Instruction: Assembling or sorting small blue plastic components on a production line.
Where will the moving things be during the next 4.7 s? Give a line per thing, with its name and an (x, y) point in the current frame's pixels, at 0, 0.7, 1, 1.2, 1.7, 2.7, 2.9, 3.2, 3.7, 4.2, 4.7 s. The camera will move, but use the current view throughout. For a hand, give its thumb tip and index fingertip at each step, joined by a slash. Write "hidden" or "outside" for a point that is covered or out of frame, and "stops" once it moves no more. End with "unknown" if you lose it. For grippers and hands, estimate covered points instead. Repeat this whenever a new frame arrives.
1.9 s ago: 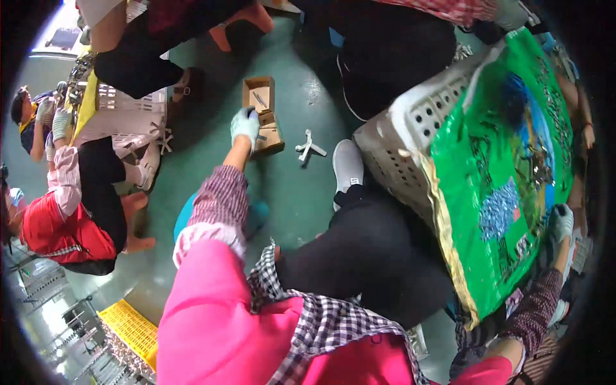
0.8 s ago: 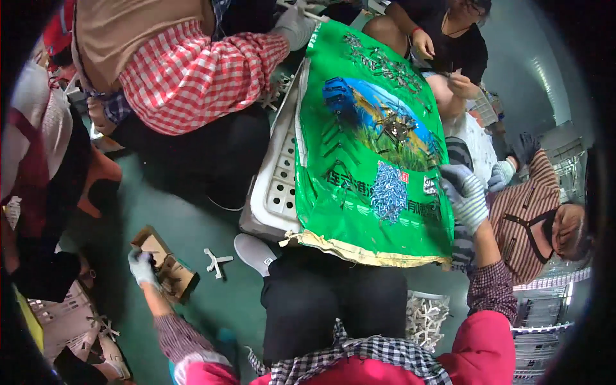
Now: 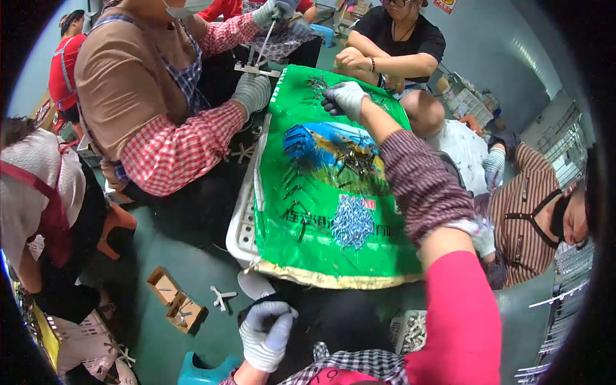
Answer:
thin metal strip: hidden hidden hidden hidden hidden hidden hidden hidden hidden (347, 279) (344, 265)
left hand: (289, 317)/(283, 309) (293, 300)/(292, 290) (294, 302)/(293, 293) (296, 304)/(293, 296) (288, 314)/(289, 303) (339, 347)/(356, 317) (352, 335)/(378, 287) (265, 254)/(302, 238) (339, 242)/(331, 234) (343, 262)/(336, 252) (334, 252)/(332, 243)
right hand: (318, 91)/(319, 95) (304, 84)/(321, 84) (322, 78)/(331, 77) (321, 65)/(321, 62) (343, 349)/(328, 328) (388, 363)/(378, 349) (411, 325)/(404, 311) (408, 285)/(405, 271) (357, 265)/(360, 259) (363, 279)/(361, 272) (363, 253)/(363, 243)

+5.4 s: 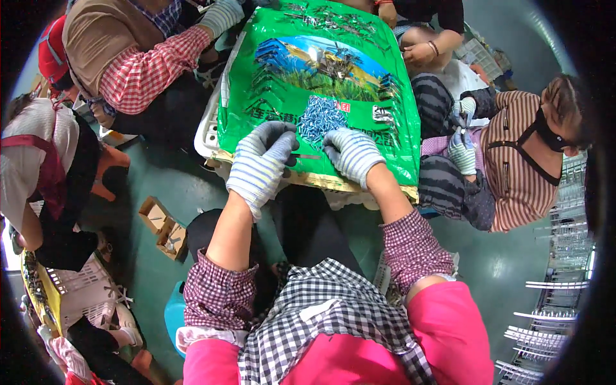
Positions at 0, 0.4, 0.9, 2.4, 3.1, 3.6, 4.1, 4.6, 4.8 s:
thin metal strip: (305, 157) (307, 164) (309, 158) (305, 149) hidden hidden (313, 140) (372, 124) (395, 92)
left hand: (291, 134)/(294, 131) (299, 134)/(303, 131) (299, 132)/(304, 130) (295, 127)/(305, 124) (312, 131)/(314, 124) (309, 131)/(311, 124) (308, 141)/(315, 129) (320, 140)/(325, 134) (328, 143)/(333, 141)
right hand: (327, 148)/(329, 142) (343, 131)/(339, 130) (336, 135)/(327, 129) (320, 141)/(316, 133) (323, 139)/(321, 134) (321, 132)/(320, 120) (311, 149)/(305, 136) (375, 114)/(373, 109) (393, 80)/(393, 78)

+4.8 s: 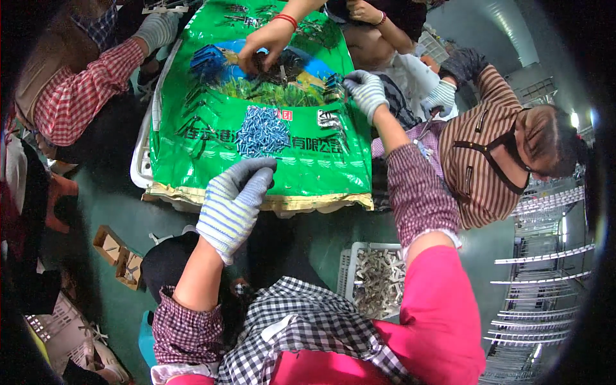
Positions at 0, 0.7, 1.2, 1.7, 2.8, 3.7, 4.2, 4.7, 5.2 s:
thin metal strip: hidden hidden hidden hidden (258, 155) (265, 165) (266, 175) (256, 176) (258, 161)
left hand: (268, 171)/(274, 166) (277, 157)/(279, 154) (280, 160)/(279, 154) (279, 153)/(277, 149) (241, 143)/(241, 128) (251, 151)/(258, 142) (252, 155)/(261, 145) (252, 160)/(257, 147) (256, 161)/(261, 149)
right hand: (342, 80)/(343, 77) (343, 65)/(341, 59) (305, 91)/(308, 86) (269, 96)/(281, 92) (302, 159)/(301, 153) (279, 155)/(279, 154) (265, 157)/(263, 155) (255, 157)/(256, 152) (264, 161)/(266, 156)

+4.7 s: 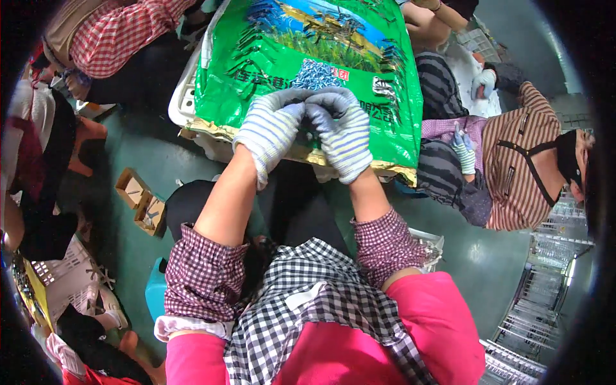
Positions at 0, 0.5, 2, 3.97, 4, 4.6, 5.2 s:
thin metal strip: (307, 123) (311, 108) (395, 112) (393, 114) (392, 114) (392, 108) (397, 105)
left hand: (306, 105)/(311, 95) (311, 104)/(316, 97) (340, 137)/(335, 104) (339, 141)/(334, 118) stops
right hand: (309, 102)/(310, 98) (316, 110)/(319, 105) (399, 102)/(399, 97) (394, 123)/(402, 116) (393, 125)/(401, 117) (390, 116)/(395, 109) (397, 112)/(401, 100)

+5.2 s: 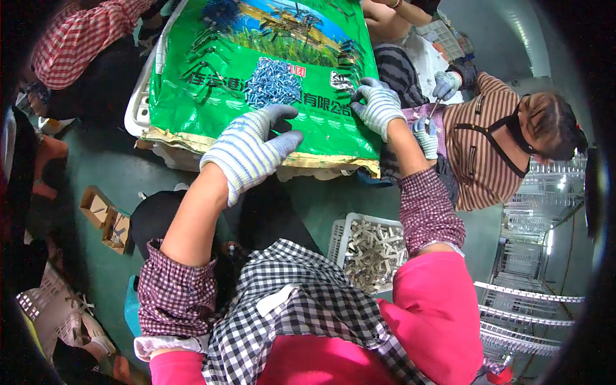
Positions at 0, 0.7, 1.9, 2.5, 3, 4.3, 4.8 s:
thin metal strip: hidden hidden (239, 110) (240, 117) (250, 119) hidden hidden
left hand: (295, 138)/(291, 117) (292, 110)/(287, 95) (221, 81)/(222, 73) (234, 82)/(235, 76) (239, 87)/(248, 82) (302, 102)/(298, 95) (327, 111)/(326, 97)
right hand: (355, 104)/(358, 92) (297, 47)/(306, 50) (264, 116)/(271, 109) (290, 123)/(287, 112) (275, 113)/(275, 111) (306, 100)/(308, 86) (327, 108)/(325, 95)

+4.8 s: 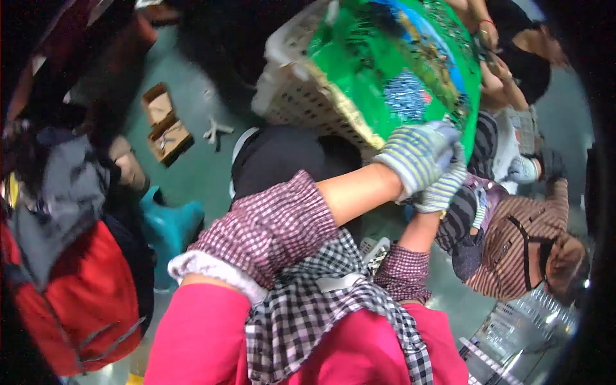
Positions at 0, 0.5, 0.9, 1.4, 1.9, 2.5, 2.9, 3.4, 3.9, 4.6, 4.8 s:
thin metal strip: hidden hidden hidden hidden hidden (454, 81) (419, 86) (403, 100) (381, 167) (352, 231) (352, 240)
left hand: (450, 152)/(453, 141) (445, 153)/(452, 143) (444, 158)/(456, 147) (443, 157)/(446, 147) (444, 145)/(445, 137) (441, 109)/(433, 114) (427, 95)/(423, 90) (402, 85)/(403, 83) (326, 49)/(337, 46) (352, 222)/(351, 224) (353, 232)/(353, 231)
right hand: (438, 145)/(442, 134) (432, 154)/(437, 142) (436, 152)/(438, 143) (479, 99)/(481, 99) (470, 95)/(472, 93) (457, 101)/(455, 92) (442, 117)/(439, 104) (428, 106)/(427, 98) (434, 108)/(436, 103) (357, 233)/(366, 227) (360, 239)/(366, 234)

